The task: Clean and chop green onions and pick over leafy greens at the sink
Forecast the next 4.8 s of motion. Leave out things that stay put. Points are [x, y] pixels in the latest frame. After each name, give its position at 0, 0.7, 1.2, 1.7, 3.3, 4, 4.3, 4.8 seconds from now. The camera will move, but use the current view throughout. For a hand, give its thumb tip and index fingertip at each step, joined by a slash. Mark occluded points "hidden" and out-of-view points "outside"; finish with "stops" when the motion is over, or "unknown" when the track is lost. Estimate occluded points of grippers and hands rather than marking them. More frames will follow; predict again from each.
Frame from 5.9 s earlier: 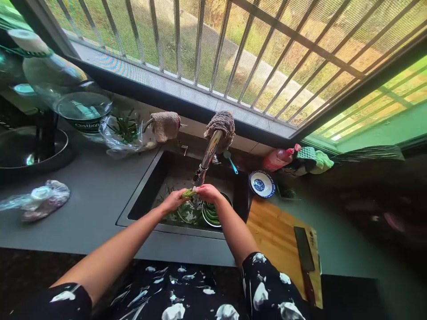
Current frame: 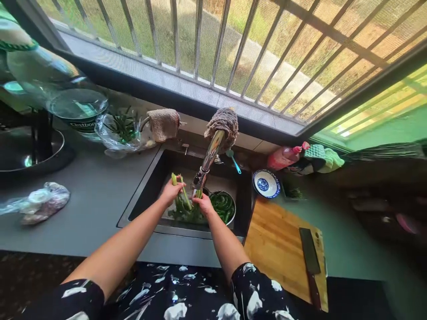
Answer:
bunch of leafy celery stalks: [180, 196] [178, 193] [185, 204] [184, 195] [183, 209] [205, 211] [213, 212] [222, 217]
small bunch of thin leafy stalks: [199, 203] [204, 192] [205, 193] [197, 202] [196, 199] [219, 203] [227, 210] [233, 208]
left hand: [187, 184]/[183, 179] [188, 194]/[189, 191] [198, 199]/[196, 199] [195, 189]/[192, 187] [191, 194]/[185, 192] [213, 199]/[209, 198] [223, 198]/[216, 196] [231, 201]/[224, 201]
right hand: [191, 199]/[193, 196] [195, 190]/[197, 193] [196, 191]/[197, 193] [188, 193]/[189, 193] [189, 201]/[188, 202] [213, 203]/[209, 201] [222, 209]/[216, 207] [229, 206]/[223, 205]

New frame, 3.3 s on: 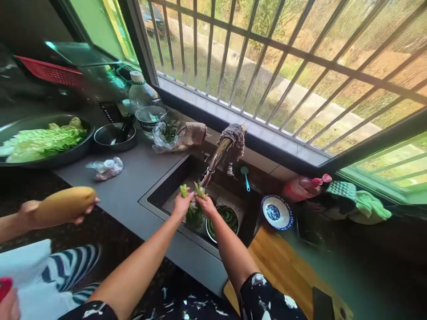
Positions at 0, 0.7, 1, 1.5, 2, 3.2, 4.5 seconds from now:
bunch of leafy celery stalks: [186, 203] [203, 211] [209, 212] [214, 218] [226, 216] [232, 207] [227, 218]
small bunch of thin leafy stalks: [199, 198] [218, 208] [224, 217] [229, 217] [241, 222] [259, 219] [237, 219]
left hand: [196, 191]/[193, 189] [213, 201]/[210, 201] [221, 202]/[217, 200] [226, 206]/[222, 206] [236, 205]/[231, 204] [244, 197]/[238, 191] [240, 212]/[234, 207]
right hand: [193, 198]/[192, 199] [212, 206]/[210, 204] [218, 214]/[214, 211] [225, 213]/[221, 211] [243, 210]/[242, 212] [256, 210]/[254, 212] [230, 218]/[228, 215]

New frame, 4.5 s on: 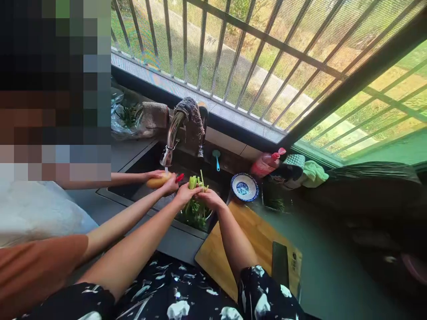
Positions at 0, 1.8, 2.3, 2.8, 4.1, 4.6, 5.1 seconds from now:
bunch of leafy celery stalks: [193, 196] [191, 193] [194, 194] [195, 193] [181, 192] [183, 193] [183, 189]
small bunch of thin leafy stalks: [202, 196] [203, 192] [207, 182] [210, 175] [194, 178] [197, 176] [193, 182]
left hand: [204, 188]/[200, 186] [201, 186]/[199, 186] [203, 191]/[204, 187] [204, 189]/[202, 189] [191, 187]/[187, 183] [190, 191]/[188, 187] [192, 181]/[188, 178]
right hand: [195, 195]/[194, 193] [198, 187]/[197, 192] [200, 184]/[202, 185] [208, 182]/[208, 181] [189, 173]/[191, 179] [199, 180]/[198, 181] [191, 178]/[189, 179]

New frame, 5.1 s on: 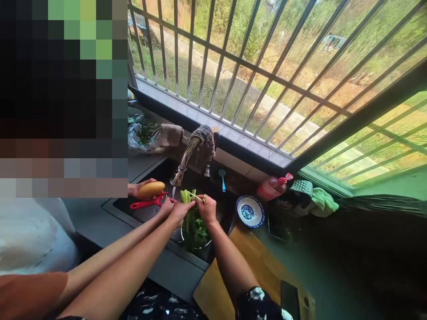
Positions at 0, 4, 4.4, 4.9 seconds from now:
bunch of leafy celery stalks: [189, 211] hidden [164, 188] [163, 191]
right hand: [198, 198]/[195, 200] [177, 192]/[174, 192] [186, 241]/[183, 243] [185, 221]/[183, 221]

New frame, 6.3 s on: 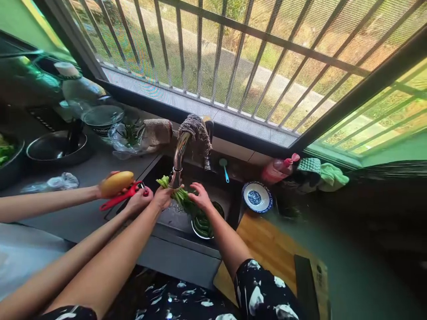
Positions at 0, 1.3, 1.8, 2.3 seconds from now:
bunch of leafy celery stalks: [175, 192] [149, 190] [154, 193] [152, 196]
left hand: [183, 187]/[179, 178] [159, 183]/[153, 183] [160, 186]/[158, 186] [158, 185]/[155, 186]

